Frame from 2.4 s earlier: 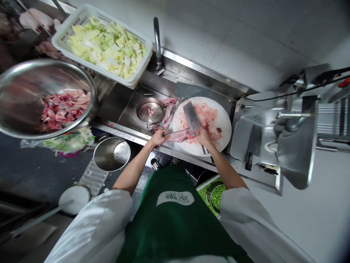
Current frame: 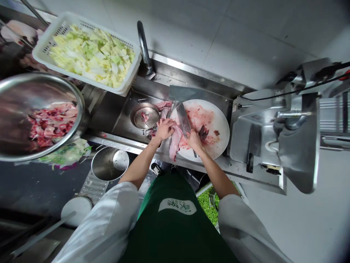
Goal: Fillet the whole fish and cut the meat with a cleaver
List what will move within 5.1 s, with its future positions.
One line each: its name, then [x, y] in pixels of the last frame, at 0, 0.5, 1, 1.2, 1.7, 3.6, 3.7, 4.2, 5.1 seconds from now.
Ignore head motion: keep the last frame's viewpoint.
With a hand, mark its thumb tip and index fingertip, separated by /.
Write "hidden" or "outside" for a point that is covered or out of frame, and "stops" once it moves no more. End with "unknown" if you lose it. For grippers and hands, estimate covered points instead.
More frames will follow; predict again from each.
steel cleaver: [183, 119] [181, 115] [184, 123] [184, 123] [189, 111] [184, 107] [191, 118] [206, 123] [205, 121]
long pink fish fillet: [176, 141] [176, 138] [179, 136] [179, 134] [179, 140] [179, 134] [179, 133] [179, 139] [192, 136]
pink fish strip: hidden hidden hidden hidden hidden [182, 123] [182, 123] [180, 115] hidden
left hand: [174, 130]/[176, 126] [175, 137]/[171, 136] [175, 137]/[173, 135] [175, 137]/[175, 135] [175, 134]/[174, 132] [176, 132]/[175, 131] [176, 132]/[175, 134] [174, 128]/[183, 128] [193, 145]/[187, 150]
right hand: [188, 135]/[188, 134] [188, 133]/[189, 131] [188, 139]/[188, 139] [187, 139]/[187, 140] [190, 126]/[190, 123] [187, 122]/[186, 120] [196, 130]/[195, 128] [207, 136]/[207, 136] [203, 137]/[202, 134]

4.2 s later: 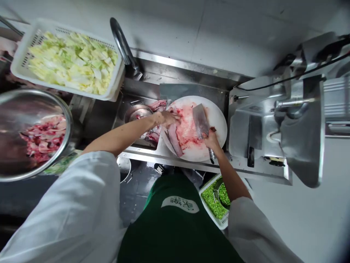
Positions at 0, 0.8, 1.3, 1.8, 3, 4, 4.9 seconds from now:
steel cleaver: [201, 121] [200, 118] [197, 109] [195, 115] [204, 116] [210, 116] [195, 117]
long pink fish fillet: [174, 140] [186, 135] stops
left hand: [168, 129]/[178, 128] [189, 146]/[183, 151] [162, 140]/[159, 142] [173, 137]/[173, 138] [184, 142]/[185, 141] [185, 141]/[185, 140] [182, 141]/[183, 140]
right hand: [203, 134]/[204, 133] [199, 136]/[198, 132] [195, 129]/[194, 126] [197, 128]/[196, 127] [203, 131]/[203, 130] [206, 128]/[206, 126] [192, 134]/[192, 132]

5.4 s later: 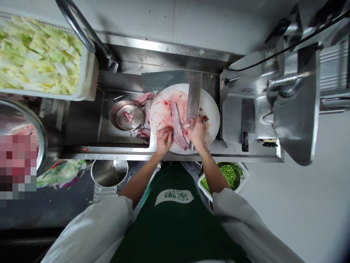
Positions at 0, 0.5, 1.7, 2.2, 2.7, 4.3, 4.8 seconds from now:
steel cleaver: [194, 98] [195, 104] [221, 108] [199, 111] hidden [171, 115] [171, 115]
long pink fish fillet: [178, 126] [180, 126] hidden [134, 124] [146, 118] hidden hidden
dark fish scrap: [201, 121] [201, 121] [201, 121] [201, 121] [201, 121] hidden outside
left hand: [171, 134]/[173, 133] [180, 133]/[180, 132] unknown
right hand: [190, 122]/[190, 120] [198, 121]/[198, 118] [221, 128]/[220, 126] [211, 133]/[211, 126] unknown

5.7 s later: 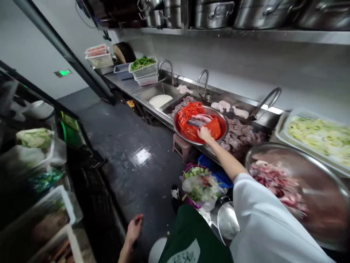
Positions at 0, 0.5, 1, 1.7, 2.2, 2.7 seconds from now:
whole scaly fish: [196, 123] [196, 123] [202, 121] [195, 119] [232, 94] [288, 152]
red plastic bag: [197, 121] [197, 121] [200, 120] [196, 112] [194, 112] [195, 107]
left hand: [149, 213]/[145, 216] [144, 154]/[145, 155] [189, 115]/[192, 113] [179, 109]/[184, 111] [180, 110]/[184, 111] [183, 109]/[188, 105]
right hand: [199, 130]/[199, 130] [195, 135]/[194, 135] [193, 127]/[197, 120] [198, 123]/[200, 119] [219, 95]/[229, 98] [284, 143]/[296, 152]

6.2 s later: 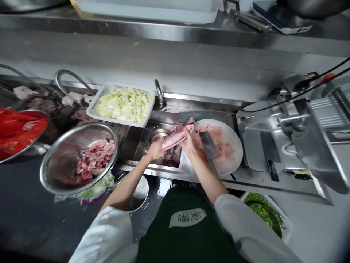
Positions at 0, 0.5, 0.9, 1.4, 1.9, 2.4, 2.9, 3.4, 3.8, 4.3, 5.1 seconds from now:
steel cleaver: [208, 145] [208, 145] [208, 145] [208, 145] [208, 145] [208, 145] [208, 145] [208, 145] [210, 149] [233, 158] [231, 154]
whole scaly fish: [175, 137] [168, 144] [152, 155] [125, 198] [115, 211] [159, 159] [198, 140] [203, 139] [202, 136] [195, 137] [197, 145]
left hand: [166, 150]/[167, 137] [164, 150]/[164, 138] [148, 164]/[146, 152] [119, 218]/[114, 200] [112, 232]/[106, 215] [152, 164]/[158, 154] [191, 136]/[199, 134] [197, 143]/[203, 133] [196, 142]/[199, 130] [188, 144]/[191, 133] [206, 140]/[206, 141]
right hand: [183, 128]/[182, 127] [204, 155]/[203, 156] [191, 146]/[190, 145] [156, 145]/[158, 146] [148, 135]/[151, 139] [179, 152]/[182, 149] [211, 157]/[217, 144] [216, 147]/[217, 137] [209, 161]/[211, 153] [236, 176]/[235, 170] [241, 175]/[239, 170]

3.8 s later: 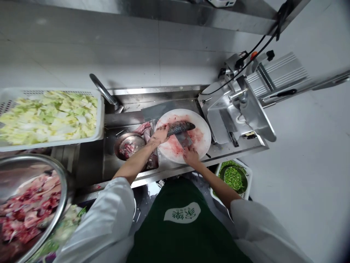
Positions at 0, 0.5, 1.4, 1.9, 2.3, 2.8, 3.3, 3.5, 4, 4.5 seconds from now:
steel cleaver: [184, 139] [204, 140] [202, 138] [194, 141] [189, 134] [187, 128] [189, 132] [182, 122] [186, 127] [182, 123]
whole scaly fish: [173, 129] [166, 133] [170, 140] [170, 139] [171, 139] [169, 140] [169, 140] [170, 138] [169, 139] [171, 135]
left hand: [168, 137]/[168, 124] [160, 142]/[160, 130] [177, 132]/[178, 133] unknown
right hand: [185, 151]/[185, 143] [210, 155]/[209, 151] [213, 153]/[211, 150] [205, 157]/[201, 152] [195, 147]/[195, 137] [195, 142]/[195, 135] [194, 140]/[194, 135] [190, 135]/[190, 134] stops

